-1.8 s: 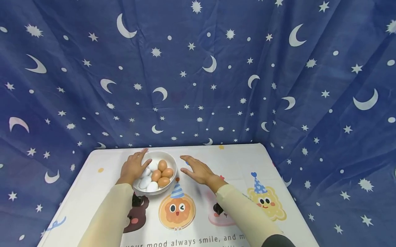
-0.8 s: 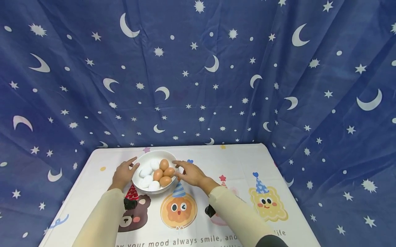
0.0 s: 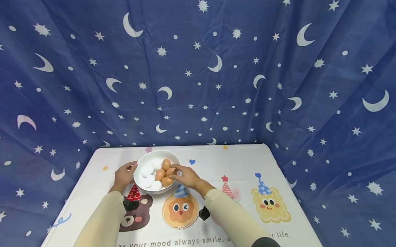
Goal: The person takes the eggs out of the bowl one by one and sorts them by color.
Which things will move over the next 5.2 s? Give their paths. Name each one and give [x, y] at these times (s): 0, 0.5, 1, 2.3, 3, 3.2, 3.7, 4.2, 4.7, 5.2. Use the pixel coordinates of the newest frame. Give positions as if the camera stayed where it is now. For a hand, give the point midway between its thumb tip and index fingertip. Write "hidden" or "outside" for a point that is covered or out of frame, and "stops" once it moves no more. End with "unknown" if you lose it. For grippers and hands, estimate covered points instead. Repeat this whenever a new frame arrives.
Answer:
brown egg: [167, 181] [167, 181] [167, 181] [166, 179] [165, 178] [165, 178] [165, 176] [167, 171] [174, 166] [179, 164]
right hand: [170, 171] [168, 173] [166, 175] [166, 178] [166, 177] [167, 176] [166, 175] [168, 169] [173, 164] [179, 163]

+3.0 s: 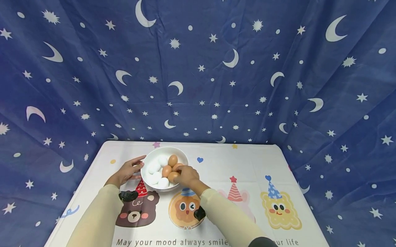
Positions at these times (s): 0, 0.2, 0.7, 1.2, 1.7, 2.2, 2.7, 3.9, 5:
brown egg: [173, 176] [173, 176] [172, 175] [175, 169] [182, 165] [188, 163] [194, 161] [208, 162] [210, 166]
right hand: [174, 175] [174, 174] [174, 173] [176, 168] [181, 163] [188, 162] [194, 161] [207, 161] [210, 164]

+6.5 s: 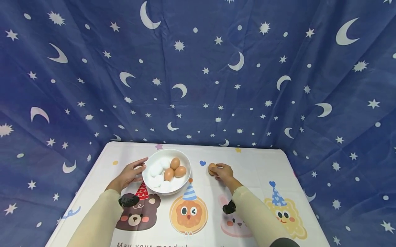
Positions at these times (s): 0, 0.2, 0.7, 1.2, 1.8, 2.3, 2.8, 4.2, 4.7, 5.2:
brown egg: [180, 172] [180, 172] [180, 172] [180, 172] [180, 172] [178, 173] hidden [171, 176] stops
right hand: [213, 166] [215, 165] [207, 155] [189, 159] [178, 164] [174, 167] [176, 170] [172, 176] stops

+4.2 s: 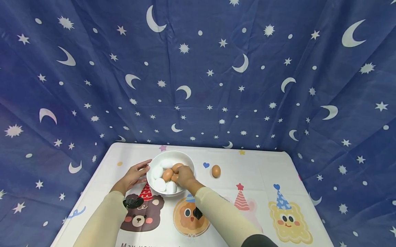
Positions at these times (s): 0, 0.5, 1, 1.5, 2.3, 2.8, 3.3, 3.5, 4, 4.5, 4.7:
brown egg: [175, 178] [175, 177] [174, 177] [173, 177] [173, 174] [172, 173] [173, 170] [174, 169] [181, 166] [196, 163] [206, 160]
right hand: [176, 177] [176, 177] [175, 178] [173, 176] [171, 174] [172, 173] [172, 171] [174, 169] [181, 167] [196, 161] [205, 159]

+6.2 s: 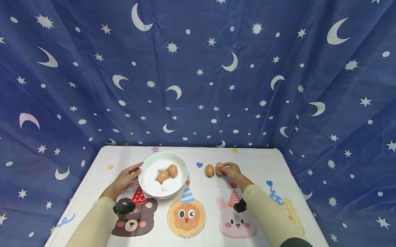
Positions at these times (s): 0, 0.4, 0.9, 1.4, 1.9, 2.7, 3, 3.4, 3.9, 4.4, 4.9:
right hand: [219, 167] [220, 168] [220, 169] [220, 168] [218, 159] [175, 159] [170, 162] [170, 164] [170, 166] stops

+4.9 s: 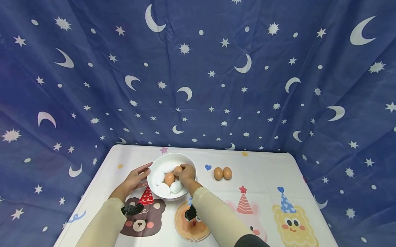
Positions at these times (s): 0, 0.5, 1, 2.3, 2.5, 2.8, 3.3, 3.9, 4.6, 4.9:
brown egg: [178, 171] [178, 170] [178, 171] [182, 164] [188, 163] [198, 163] [219, 162] [237, 163] [239, 171] [238, 172]
right hand: [177, 169] [177, 169] [177, 169] [181, 162] [186, 162] [197, 161] [217, 159] [237, 161] [239, 167] [237, 169]

